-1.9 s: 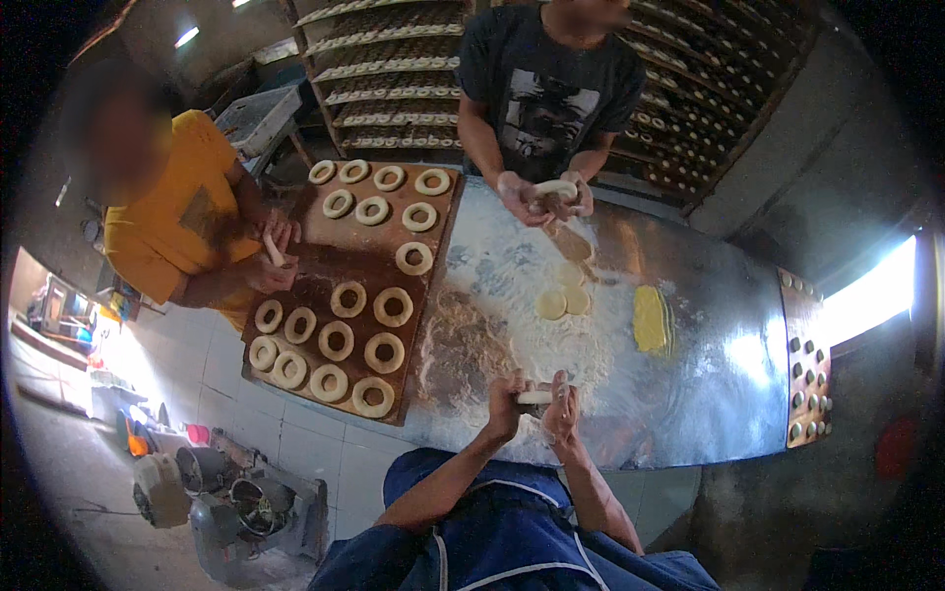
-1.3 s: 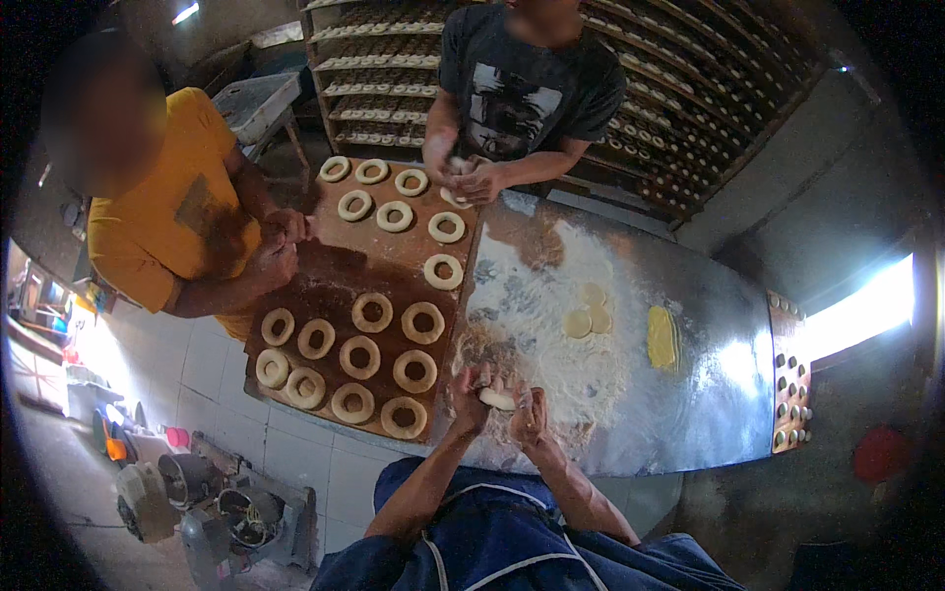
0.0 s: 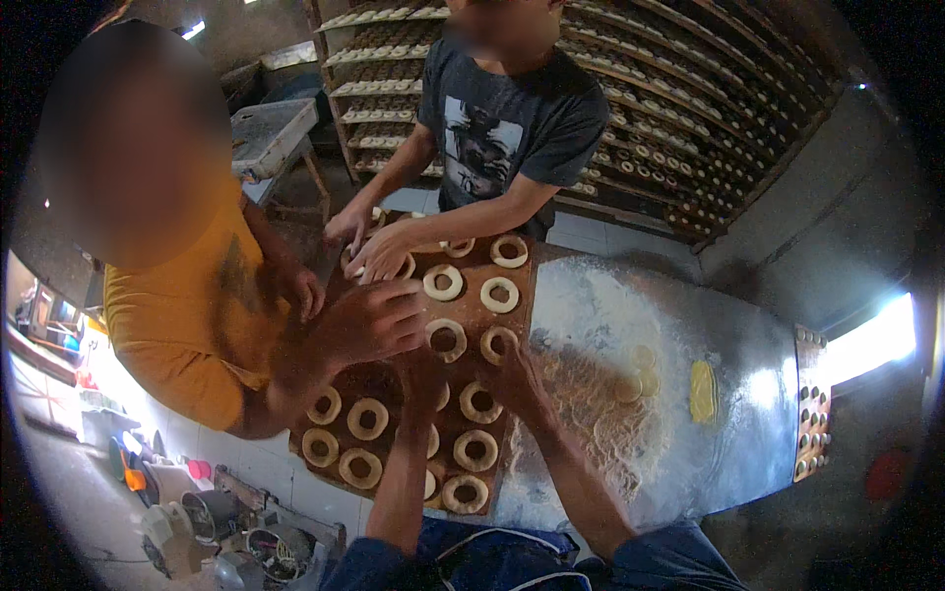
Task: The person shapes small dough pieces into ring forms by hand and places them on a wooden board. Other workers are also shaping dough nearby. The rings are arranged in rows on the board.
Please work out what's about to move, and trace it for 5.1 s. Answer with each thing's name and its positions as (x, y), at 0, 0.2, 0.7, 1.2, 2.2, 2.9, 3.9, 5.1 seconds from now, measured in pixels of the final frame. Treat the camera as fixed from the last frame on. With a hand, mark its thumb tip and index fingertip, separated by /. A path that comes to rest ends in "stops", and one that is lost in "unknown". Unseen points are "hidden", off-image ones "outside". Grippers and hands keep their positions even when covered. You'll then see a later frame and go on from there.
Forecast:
dough piece: hidden hidden hidden (651, 379) (657, 470) (624, 469) (548, 475) (386, 323)
left hand: (431, 350)/(425, 349) (457, 436)/(447, 425) (537, 483)/(540, 478) (559, 513)/(557, 508) (629, 467)/(622, 442) (587, 449)/(590, 447) (538, 458)/(531, 458) (363, 317)/(363, 313)
right hand: (492, 370)/(499, 354) (534, 470)/(535, 454) (653, 437)/(650, 426) (644, 377)/(655, 364) (649, 484)/(642, 446) (623, 460)/(623, 447) (547, 459)/(554, 470) (399, 337)/(405, 318)

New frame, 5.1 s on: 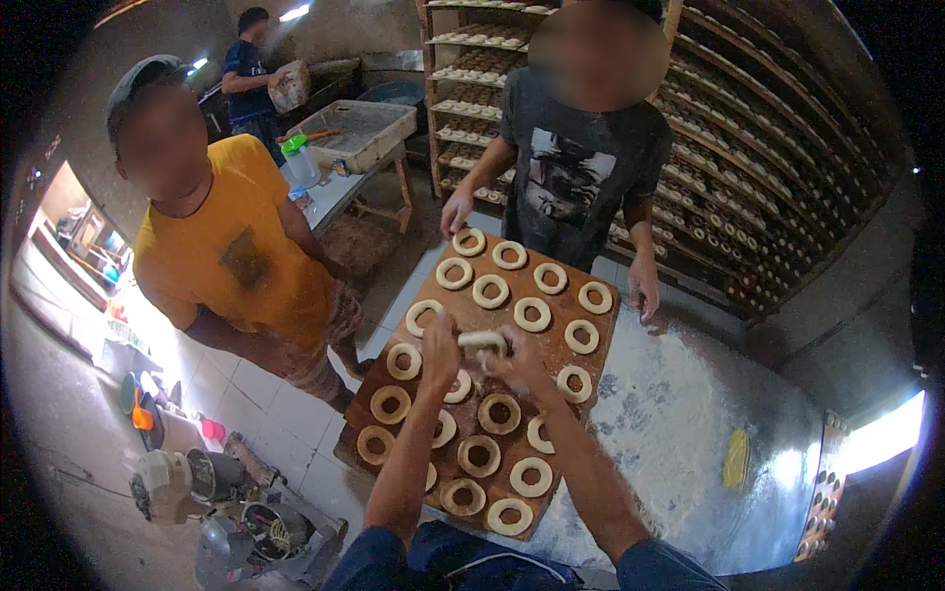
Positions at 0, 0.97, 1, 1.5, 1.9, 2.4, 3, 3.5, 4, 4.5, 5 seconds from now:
dough piece: hidden hidden hidden (510, 507) (500, 508) (651, 501) (663, 522) (674, 530) (652, 526) (640, 542) (609, 543)
dough piece: hidden hidden hidden (469, 494) (478, 492) (619, 508) (632, 496) stops
left hand: (449, 331)/(448, 327) (428, 490)/(422, 484) (427, 500)/(420, 493) (458, 532)/(451, 519) (467, 491)/(465, 475) (614, 510)/(618, 492) (659, 526)/(657, 515) (667, 544)/(674, 512) (639, 510)/(644, 515) (635, 518)/(639, 513) (613, 535)/(616, 515)
right hand: (487, 357)/(493, 341) (660, 510)/(655, 509) (662, 509)/(658, 508) (547, 529)/(546, 512) (504, 514)/(504, 496) (646, 506)/(651, 497) (664, 527)/(681, 511) (684, 517)/(674, 510) (651, 522)/(653, 509) (655, 530)/(639, 532) (611, 540)/(613, 536)

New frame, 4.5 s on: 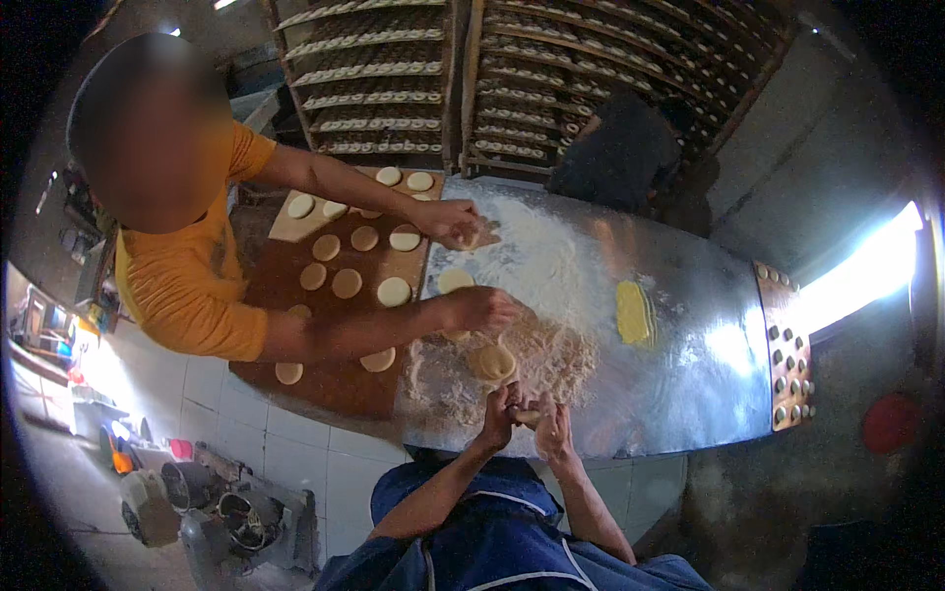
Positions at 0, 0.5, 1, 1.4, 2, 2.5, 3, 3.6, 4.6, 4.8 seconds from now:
dough piece: (526, 415) (481, 417) (380, 420) (363, 389) stops
dough piece: (378, 358) (378, 358) (378, 358) (378, 358) (391, 367) (532, 383) (553, 385) (547, 389) (513, 407) (509, 414)
dough piece: (339, 335) (339, 335) (339, 335) (339, 335) (339, 335) (411, 356) (506, 374) stops
left hand: (509, 387)/(521, 385) (484, 408)/(484, 386) (354, 394)/(372, 405) (352, 380)/(347, 373) (353, 363)/(338, 344) (414, 359)/(406, 342) (548, 393)/(546, 388) (546, 395)/(540, 373) (506, 389)/(513, 387) (505, 398)/(509, 393)
right hand: (538, 399)/(526, 406) (483, 414)/(491, 412) (377, 429)/(377, 414) (387, 375)/(389, 349) (397, 373)/(389, 352) (538, 394)/(545, 379) (554, 399)/(570, 380) (564, 377)/(557, 379) (537, 391)/(516, 406) (510, 412)/(512, 394)

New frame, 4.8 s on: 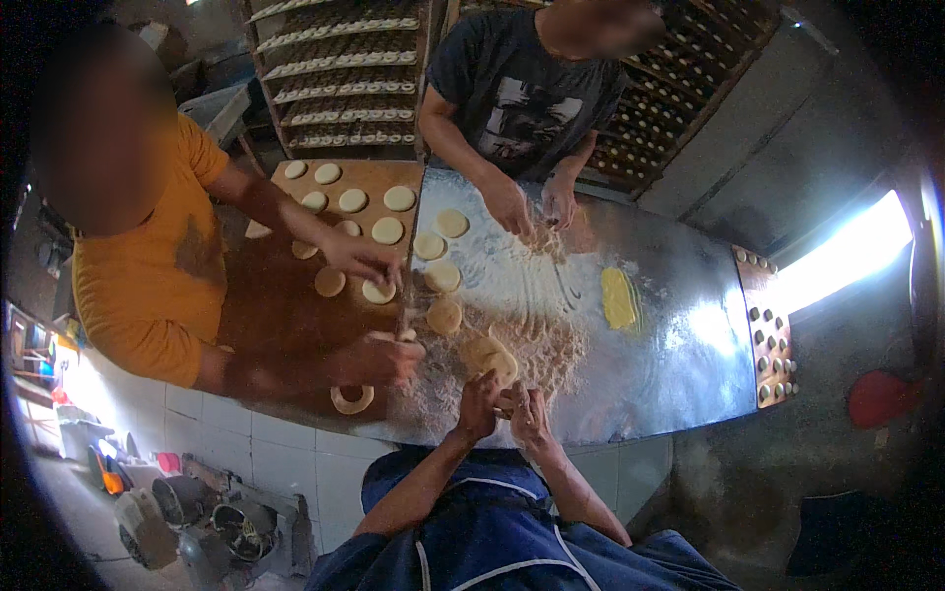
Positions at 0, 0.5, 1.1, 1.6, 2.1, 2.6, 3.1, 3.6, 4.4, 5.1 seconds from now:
dough piece: (505, 406) (443, 392) (366, 342) stops
dough piece: (378, 290) (378, 290) (378, 290) (382, 293) (535, 345) (548, 359) (570, 367) (559, 381) (537, 393) (442, 390)
dough piece: (329, 281) (329, 281) (329, 281) (336, 281) (426, 308) (516, 311) stops
left hand: (500, 391)/(503, 385) (423, 376)/(426, 387) (353, 328)/(349, 329) (344, 301)/(335, 292) (433, 309)/(423, 284) (540, 367)/(537, 357) (555, 364)/(555, 354) (558, 369)/(547, 365) (531, 375)/(531, 380) (427, 382)/(429, 385)
right hand: (504, 403)/(505, 385) (449, 398)/(446, 383) (393, 341)/(406, 315) (388, 291)/(391, 277) (529, 352)/(536, 344) (552, 368)/(563, 359) (567, 381)/(566, 357) (562, 363)/(549, 366) (543, 394)/(541, 383) (451, 399)/(445, 387)

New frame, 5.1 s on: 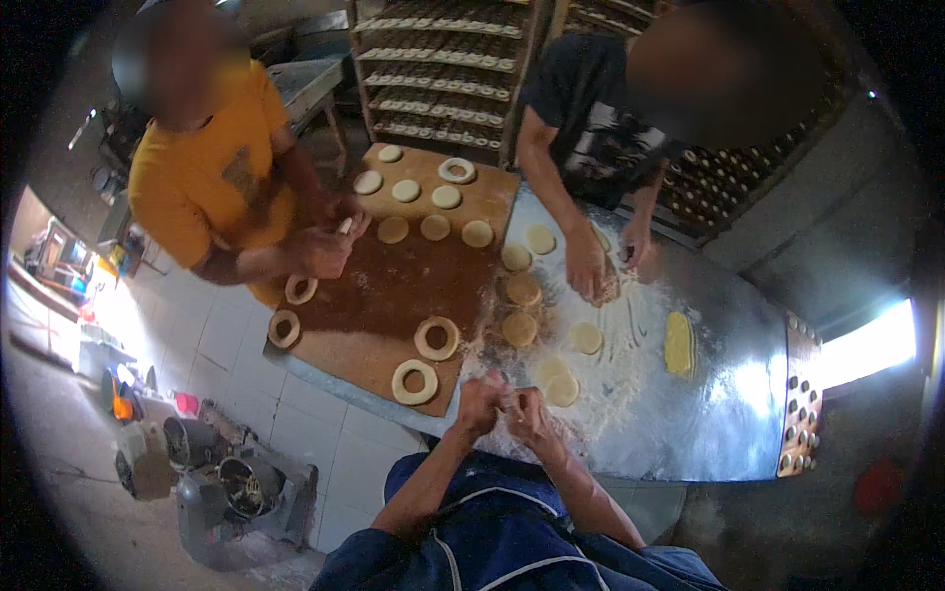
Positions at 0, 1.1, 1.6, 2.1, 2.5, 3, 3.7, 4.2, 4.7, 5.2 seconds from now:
dough piece: (505, 399) (361, 365) stops
dough piece: (518, 328) (523, 330) (534, 368) (584, 403) (588, 414) (583, 409) (539, 400) (492, 375) (454, 289) (455, 293)
left hand: (495, 390)/(493, 392) (364, 394)/(354, 365) (486, 387)/(480, 373) (574, 402)/(572, 386) (566, 401)/(569, 385) (575, 391)/(570, 392) (529, 378)/(532, 393) (483, 357)/(493, 358) (438, 278)/(430, 278) (469, 295)/(464, 283)
right hand: (509, 409)/(506, 396) (537, 339)/(554, 321) (539, 373)/(541, 357) (583, 421)/(591, 384) (608, 389)/(582, 405) (594, 386)/(567, 406) (559, 386)/(544, 392) (496, 383)/(501, 372) (467, 309)/(490, 285) (589, 348)/(604, 333)

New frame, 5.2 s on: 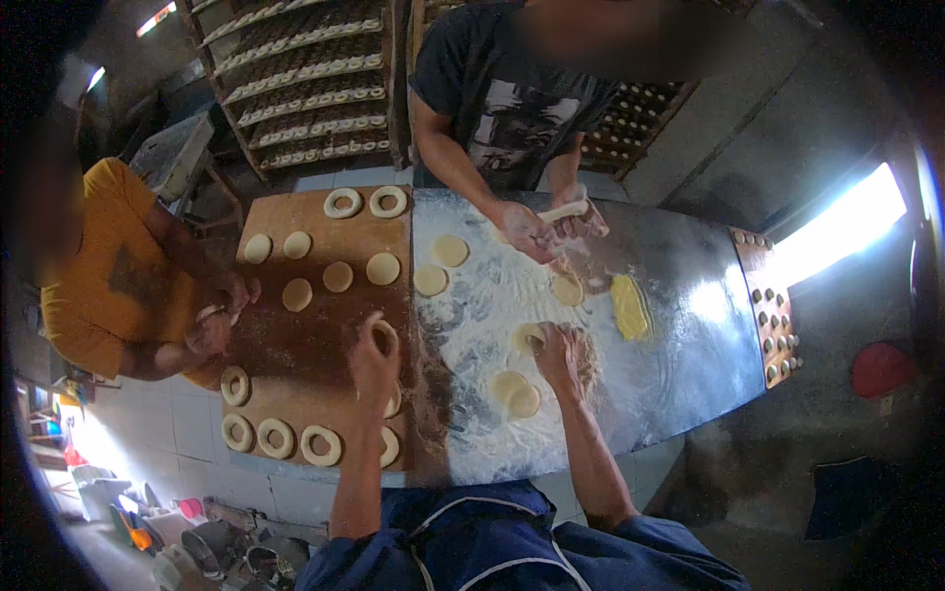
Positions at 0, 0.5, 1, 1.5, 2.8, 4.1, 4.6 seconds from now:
dough piece: (523, 400) (523, 400) (523, 400) (523, 400) (523, 400) (511, 391) (556, 400)
dough piece: (529, 338) (547, 380) (564, 395) (563, 404) (377, 434) (330, 397) (330, 397)
left hand: (395, 335)/(386, 324) (542, 381)/(542, 374) (565, 403)/(559, 379) (548, 395)/(547, 393) (359, 424)/(367, 422) (493, 407)/(481, 395) (549, 401)/(548, 389)
right hand: (536, 344)/(547, 324) (545, 389)/(564, 358) (571, 376)/(557, 372) (574, 381)/(556, 391) (389, 433)/(382, 424) (524, 384)/(533, 368) (554, 407)/(566, 379)

